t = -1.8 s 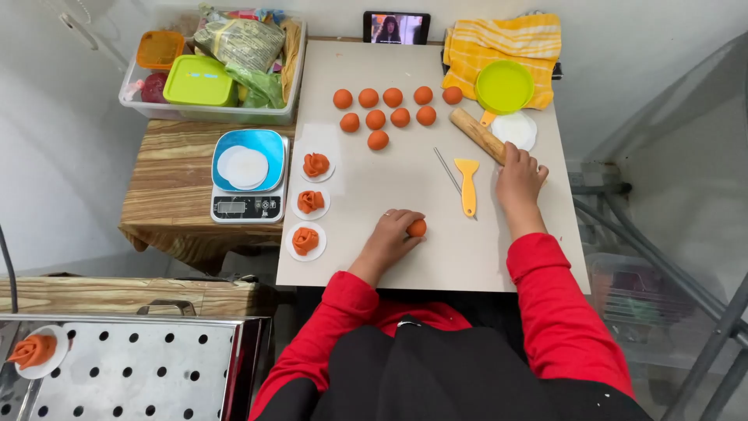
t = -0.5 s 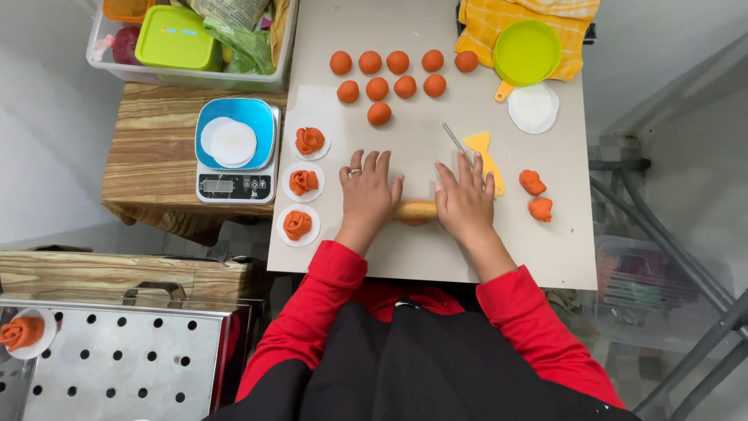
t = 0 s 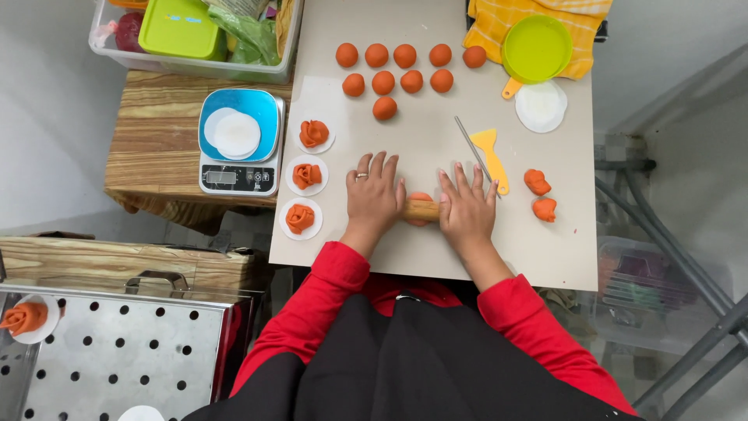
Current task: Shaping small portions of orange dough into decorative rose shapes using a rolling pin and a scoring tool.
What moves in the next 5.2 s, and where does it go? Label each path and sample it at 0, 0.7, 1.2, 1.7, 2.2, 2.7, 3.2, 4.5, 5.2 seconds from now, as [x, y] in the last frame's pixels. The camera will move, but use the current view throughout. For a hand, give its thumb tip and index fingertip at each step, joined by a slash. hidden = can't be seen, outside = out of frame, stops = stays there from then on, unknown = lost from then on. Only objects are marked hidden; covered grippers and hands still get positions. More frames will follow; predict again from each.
wooden rolling pin: [421, 210] [422, 207] [420, 187] [423, 213] [421, 207] [422, 193] [436, 218] [482, 211] [474, 208]
piece of orange dough: [418, 208] [418, 208] [418, 208] [418, 208] [418, 208] [418, 208] [418, 208] [422, 201] [419, 179]
left hand: [401, 181]/[395, 158] [412, 185]/[388, 149] [414, 149]/[377, 110] [412, 198]/[385, 161] [417, 184]/[387, 144] [421, 164]/[387, 122] [387, 198]/[385, 176] [408, 213]/[394, 203] [379, 174]/[378, 153]
right hand: [444, 195]/[442, 174] [441, 193]/[447, 162] [436, 168]/[455, 126] [434, 208]/[443, 179] [433, 192]/[444, 162] [432, 173]/[448, 140] [463, 229]/[468, 213] [493, 230]/[514, 212] [487, 226]/[505, 208]

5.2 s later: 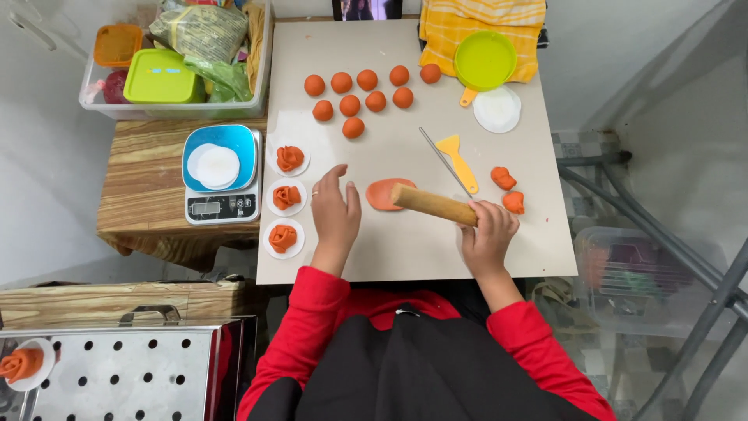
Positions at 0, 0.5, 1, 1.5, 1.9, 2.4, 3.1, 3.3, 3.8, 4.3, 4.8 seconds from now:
wooden rolling pin: [442, 207] [400, 201] [397, 188] [395, 169] [396, 171] [398, 195] [397, 206] [397, 205] [396, 205] [396, 204] [397, 187]
left hand: [348, 185]/[344, 166] [372, 184]/[359, 162] [370, 166]/[352, 136] [369, 136]/[342, 109] [369, 142]/[343, 114] [374, 186]/[352, 162] [379, 217]/[361, 198] [380, 217]/[363, 197] [379, 216]/[364, 197] [383, 217]/[361, 197] [380, 173]/[347, 142]
right hand: [455, 221]/[470, 203] [424, 194]/[424, 177] [426, 166]/[427, 140] [419, 135]/[427, 105] [417, 141]/[428, 110] [421, 184]/[428, 161] [417, 213]/[426, 189] [417, 213]/[426, 191] [417, 211]/[425, 190] [417, 209]/[425, 187] [418, 170]/[428, 147]

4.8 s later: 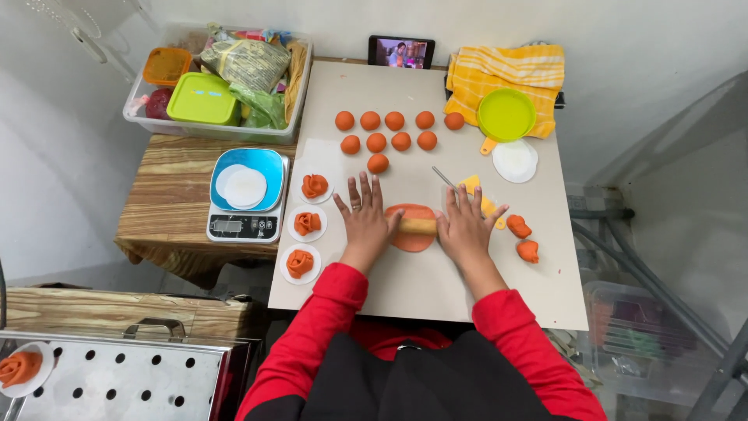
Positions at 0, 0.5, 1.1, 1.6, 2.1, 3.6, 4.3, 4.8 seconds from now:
wooden rolling pin: [417, 227] [416, 213] [415, 233] [416, 243] [416, 214] [417, 234] [417, 211] [417, 217]
left hand: [402, 212]/[374, 179] [404, 186]/[372, 155] [397, 219]/[376, 199] [397, 240]/[374, 211] [406, 185]/[373, 153] [403, 228]/[374, 196] [405, 182]/[374, 151] [404, 197]/[375, 166]
right hand: [439, 213]/[450, 191] [436, 190]/[452, 162] [436, 224]/[449, 206] [434, 246]/[455, 219] [436, 190]/[455, 161] [436, 224]/[451, 203] [435, 185]/[455, 156] [437, 196]/[451, 174]

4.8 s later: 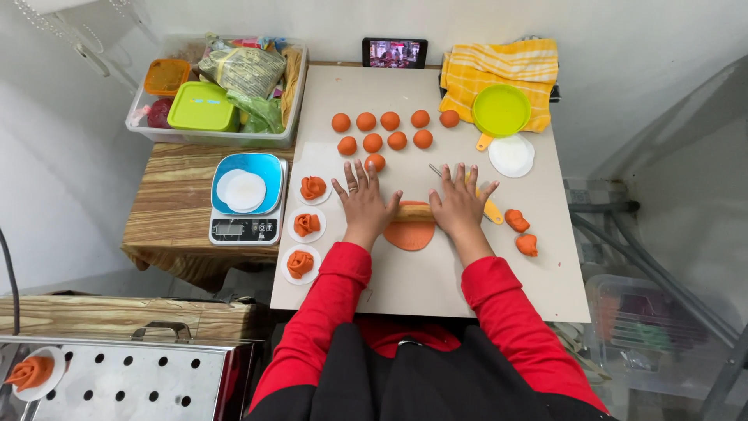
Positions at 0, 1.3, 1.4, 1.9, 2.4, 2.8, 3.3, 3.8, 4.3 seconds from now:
wooden rolling pin: [414, 213] [413, 208] [412, 205] [413, 206] [413, 224] [415, 237] [413, 204] [414, 195] [413, 209]
left hand: [400, 193]/[371, 164] [402, 182]/[369, 150] [401, 177]/[368, 145] [401, 181]/[368, 149] [401, 216]/[370, 185] [403, 246]/[371, 213] [404, 178]/[370, 146] [404, 163]/[368, 134] [406, 192]/[371, 158]
right hand: [433, 191]/[447, 169] [429, 181]/[449, 153] [427, 177]/[449, 149] [427, 178]/[449, 151] [433, 209]/[447, 187] [430, 243]/[454, 214] [427, 172]/[449, 146] [419, 168]/[447, 136] [427, 186]/[445, 161]

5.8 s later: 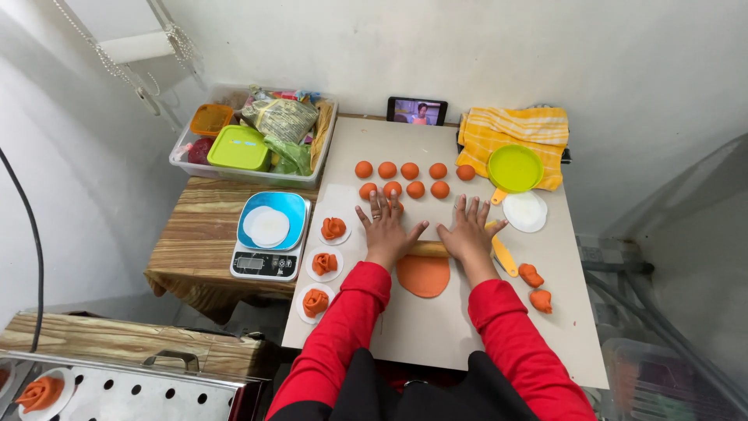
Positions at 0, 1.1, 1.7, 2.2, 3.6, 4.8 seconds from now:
wooden rolling pin: [428, 249] [429, 280] [523, 252] stops
piece of orange dough: [423, 272] [423, 272] [424, 270] [425, 268] [435, 270] [444, 277]
left hand: [427, 222]/[394, 193] [415, 292]/[400, 267] [418, 279]/[396, 247] [420, 248]/[416, 243] [436, 302]/[442, 289] [448, 264]/[445, 271]
right hand: [437, 222]/[463, 197] [444, 292]/[454, 269] [504, 277]/[512, 270] stops

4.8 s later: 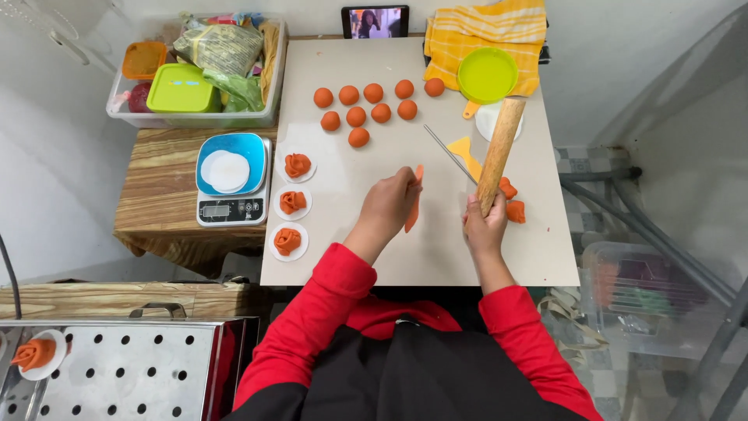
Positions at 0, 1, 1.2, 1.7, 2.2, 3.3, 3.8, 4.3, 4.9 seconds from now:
wooden rolling pin: [497, 159] [499, 158] [498, 158] [498, 158] [497, 163] [390, 191] [384, 169] [387, 187] [398, 197]
piece of orange dough: [415, 200] [387, 200] [387, 200] [387, 200] [387, 200] [387, 200] [387, 200] [387, 200] [395, 207]
left hand: [412, 184]/[411, 191] [345, 378]/[432, 316] [380, 316]/[452, 261] [322, 213]/[351, 189] [389, 331]/[417, 260] [383, 170]/[352, 143] [371, 128]/[338, 104] [374, 163]/[341, 140] [397, 203]/[403, 186]
right hand: [474, 196]/[485, 184] [476, 194]/[488, 182] [476, 194]/[487, 182] [473, 192]/[484, 180] [478, 195]/[484, 184] [389, 185]/[401, 148] [378, 139]/[399, 102] [387, 174]/[407, 137] [403, 206]/[416, 165]

